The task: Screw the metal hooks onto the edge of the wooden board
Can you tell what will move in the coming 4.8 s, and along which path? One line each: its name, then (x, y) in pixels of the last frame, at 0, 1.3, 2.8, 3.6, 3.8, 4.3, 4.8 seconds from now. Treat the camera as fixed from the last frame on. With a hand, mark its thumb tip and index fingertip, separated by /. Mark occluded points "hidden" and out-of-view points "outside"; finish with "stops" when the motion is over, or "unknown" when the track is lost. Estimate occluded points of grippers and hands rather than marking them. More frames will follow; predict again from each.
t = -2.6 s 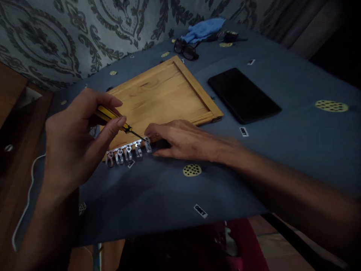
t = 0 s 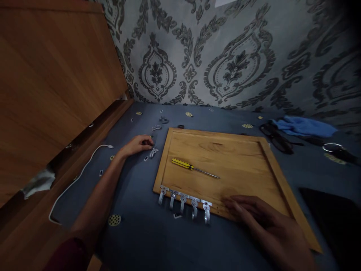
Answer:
silver metal hook: (157, 128) (157, 128) (172, 160) (211, 225) (210, 223) (213, 234) (229, 265)
left hand: (153, 147)/(153, 143) (152, 136)/(151, 132) (170, 155)/(163, 157) (205, 229)/(196, 189) (206, 232)/(197, 189) (212, 227)/(203, 208) (233, 246)/(215, 218)
right hand: (230, 204)/(227, 201) (230, 204)/(225, 202) (218, 210)/(215, 203) (220, 238)/(209, 227) (217, 234)/(208, 224) (222, 251)/(206, 230) outside

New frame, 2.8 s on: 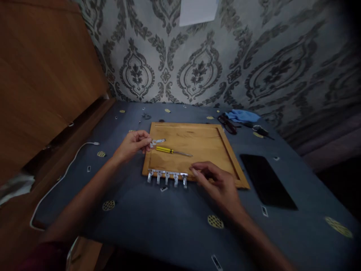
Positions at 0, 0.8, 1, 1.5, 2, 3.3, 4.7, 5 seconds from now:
silver metal hook: (157, 142) (185, 174) (185, 173) (187, 180) (197, 194) (200, 184) (197, 181) (197, 182)
left hand: (155, 139)/(150, 143) (182, 178)/(175, 156) (183, 180)/(176, 156) (186, 175)/(181, 169) (198, 180)/(189, 175) (194, 190)/(194, 176) (196, 194)/(192, 179) (195, 191)/(191, 179)
right hand: (191, 171)/(190, 169) (192, 182)/(186, 180) (190, 181)/(185, 178) (193, 188)/(184, 185) (195, 206)/(194, 208) (198, 191)/(197, 196) (196, 188)/(195, 195) (198, 187)/(195, 196)

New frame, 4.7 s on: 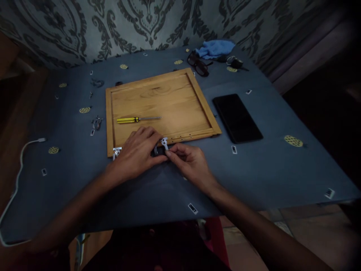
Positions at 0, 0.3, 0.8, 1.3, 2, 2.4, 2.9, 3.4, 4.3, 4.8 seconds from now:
right hand: (165, 152)/(166, 158) (166, 150)/(166, 159) (173, 152)/(169, 155) (176, 156)/(167, 147) (178, 155)/(166, 148) (179, 153)/(165, 148) (179, 156)/(164, 148) (178, 156)/(164, 148) (179, 155)/(165, 149) (182, 154)/(165, 149)

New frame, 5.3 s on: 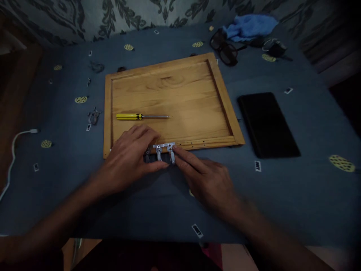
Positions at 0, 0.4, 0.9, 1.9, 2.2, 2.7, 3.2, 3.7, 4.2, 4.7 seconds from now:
silver metal hook: (171, 152) (171, 152) (171, 151) (171, 151) (172, 151) (162, 143) (86, 123) (87, 131) (88, 133) (89, 135)
silver metal hook: (94, 116) (94, 116) (94, 116) (94, 116) (94, 116) (94, 116) (94, 116) (94, 116) (95, 120) (170, 205)
left hand: (166, 161)/(159, 145) (169, 162)/(166, 147) (170, 160)/(167, 148) (170, 159)/(167, 148) (170, 160)/(167, 148) (166, 155)/(158, 142) (93, 131)/(87, 124) (90, 126)/(89, 124) (82, 132)/(88, 136) (174, 245)/(167, 220)
right hand: (189, 164)/(170, 158) (187, 165)/(169, 157) (187, 164)/(169, 156) (185, 166)/(169, 156) (185, 166)/(169, 154) (187, 164)/(170, 152) (185, 165)/(173, 158) (181, 166)/(173, 158) (178, 170)/(165, 164) (164, 234)/(165, 205)

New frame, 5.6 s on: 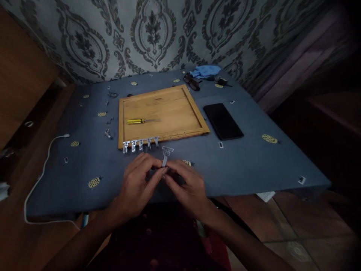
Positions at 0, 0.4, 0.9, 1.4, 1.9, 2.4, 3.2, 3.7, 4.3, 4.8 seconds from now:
silver metal hook: (166, 155) (166, 158) (164, 160) (163, 155) (165, 140) stops
left hand: (165, 167)/(164, 171) (161, 167)/(162, 165) (160, 167)/(161, 153) (166, 168)/(162, 151) (168, 146)/(162, 137) (165, 144)/(160, 135) (166, 142)/(163, 137) stops
right hand: (165, 173)/(157, 165) (165, 170)/(161, 171) (164, 172)/(159, 172) (164, 167)/(159, 166) (165, 149)/(161, 149) (164, 145)/(162, 146) (165, 146)/(161, 148) (166, 147)/(161, 147) (170, 146)/(167, 145) (173, 148)/(165, 138)

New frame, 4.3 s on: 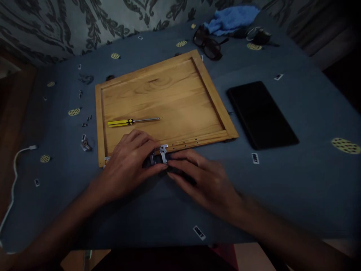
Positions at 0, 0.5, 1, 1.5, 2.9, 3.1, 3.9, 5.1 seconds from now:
right hand: (171, 170)/(166, 165) (175, 170)/(162, 158) (174, 168)/(161, 156) stops

